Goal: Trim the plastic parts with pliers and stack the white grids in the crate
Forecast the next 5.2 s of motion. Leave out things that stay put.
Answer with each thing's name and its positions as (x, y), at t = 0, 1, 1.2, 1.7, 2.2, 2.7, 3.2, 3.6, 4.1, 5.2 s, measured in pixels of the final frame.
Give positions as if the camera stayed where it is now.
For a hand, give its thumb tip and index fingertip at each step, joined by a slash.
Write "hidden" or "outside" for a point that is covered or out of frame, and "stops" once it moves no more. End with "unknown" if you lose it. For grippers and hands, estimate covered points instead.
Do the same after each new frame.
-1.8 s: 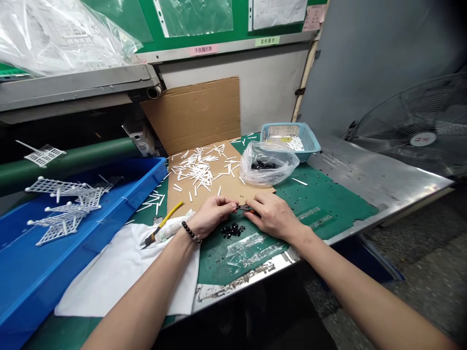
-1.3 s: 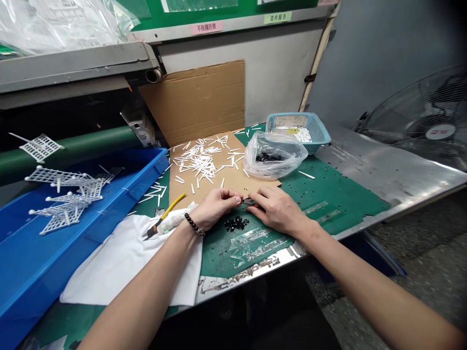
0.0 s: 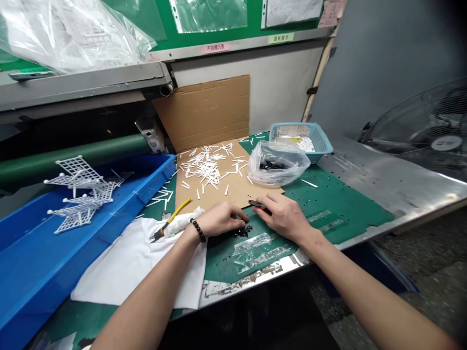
black and orange cutting pliers: (255, 205) (257, 207) (257, 206) (253, 217) (255, 220) (258, 208) (256, 204) (254, 203) (253, 204) (279, 186)
small black plastic part: hidden hidden (243, 220) (246, 215) (243, 210) (243, 205) (244, 201) (246, 201) (246, 203) (242, 201)
left hand: (245, 225)/(250, 224) (245, 218)/(242, 220) (246, 219)/(242, 220) (247, 216)/(246, 216) (245, 211)/(244, 209) (254, 212)/(255, 212) (247, 203)/(241, 206) (249, 204)/(244, 207) (250, 203)/(245, 208) (244, 204)/(241, 207)
right hand: (257, 208)/(259, 205) (258, 212)/(258, 207) (257, 209)/(258, 206) (254, 221)/(249, 215) (254, 220)/(252, 218) (258, 214)/(253, 212) (258, 207)/(257, 204) (259, 208)/(258, 204) (259, 208)/(258, 204) (277, 191)/(272, 180)

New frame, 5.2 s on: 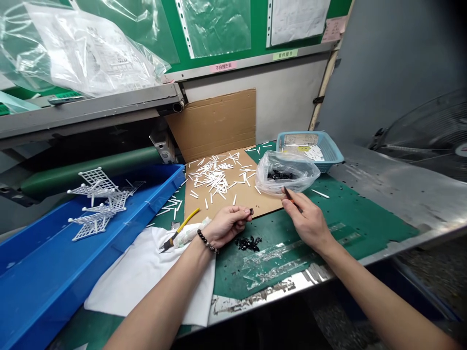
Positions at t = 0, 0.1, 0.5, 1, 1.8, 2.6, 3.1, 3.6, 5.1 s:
black and orange cutting pliers: (289, 196) (291, 192) (304, 189) (293, 200) (246, 248) (259, 216) (259, 219) stops
left hand: (253, 214)/(251, 218) (248, 211)/(245, 215) (278, 164)/(280, 161) (248, 210)/(254, 210) (230, 237)/(232, 231) (249, 216)/(248, 217) (250, 217)/(246, 224) (252, 221)/(247, 228) (244, 225)/(243, 224)
right hand: (287, 202)/(282, 190) (289, 200)/(285, 189) (301, 195)/(296, 192) (290, 201)/(287, 194) (249, 262)/(245, 266) (269, 221)/(262, 210) (270, 222)/(263, 212) (270, 223)/(268, 222) (266, 223)/(263, 217)

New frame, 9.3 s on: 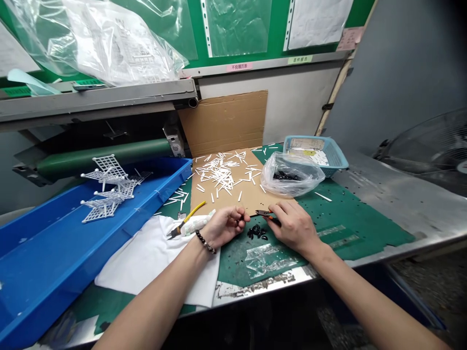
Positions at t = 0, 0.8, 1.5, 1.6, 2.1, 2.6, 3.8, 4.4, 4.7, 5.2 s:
left hand: (242, 217)/(244, 216) (254, 215)/(247, 222) (255, 215)/(253, 216) (255, 215)/(253, 216) (256, 215)/(254, 216) (258, 216)/(253, 220) (256, 236)/(248, 237) (254, 216)/(249, 220) (255, 216)/(252, 218) (258, 217)/(253, 221)

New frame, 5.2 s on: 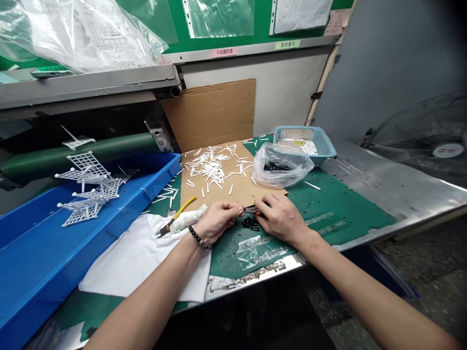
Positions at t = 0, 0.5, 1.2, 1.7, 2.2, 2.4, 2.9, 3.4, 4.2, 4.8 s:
left hand: (247, 210)/(243, 214) (246, 210)/(241, 213) (250, 212)/(244, 215) (244, 218)/(240, 223) (245, 224)/(241, 226) (245, 224)/(240, 226) (243, 213)/(237, 223) (242, 206)/(238, 215) (244, 204)/(240, 214) (244, 208)/(238, 215)

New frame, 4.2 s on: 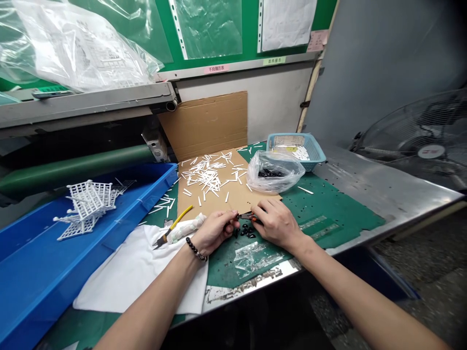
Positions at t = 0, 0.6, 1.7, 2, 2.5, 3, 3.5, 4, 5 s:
left hand: (240, 212)/(237, 221) (240, 216)/(235, 223) (239, 218)/(235, 223) (228, 217)/(227, 216) (237, 234)/(235, 235) (239, 214)/(233, 220) (241, 214)/(232, 221) (246, 217)/(234, 223) (238, 231)/(240, 231)

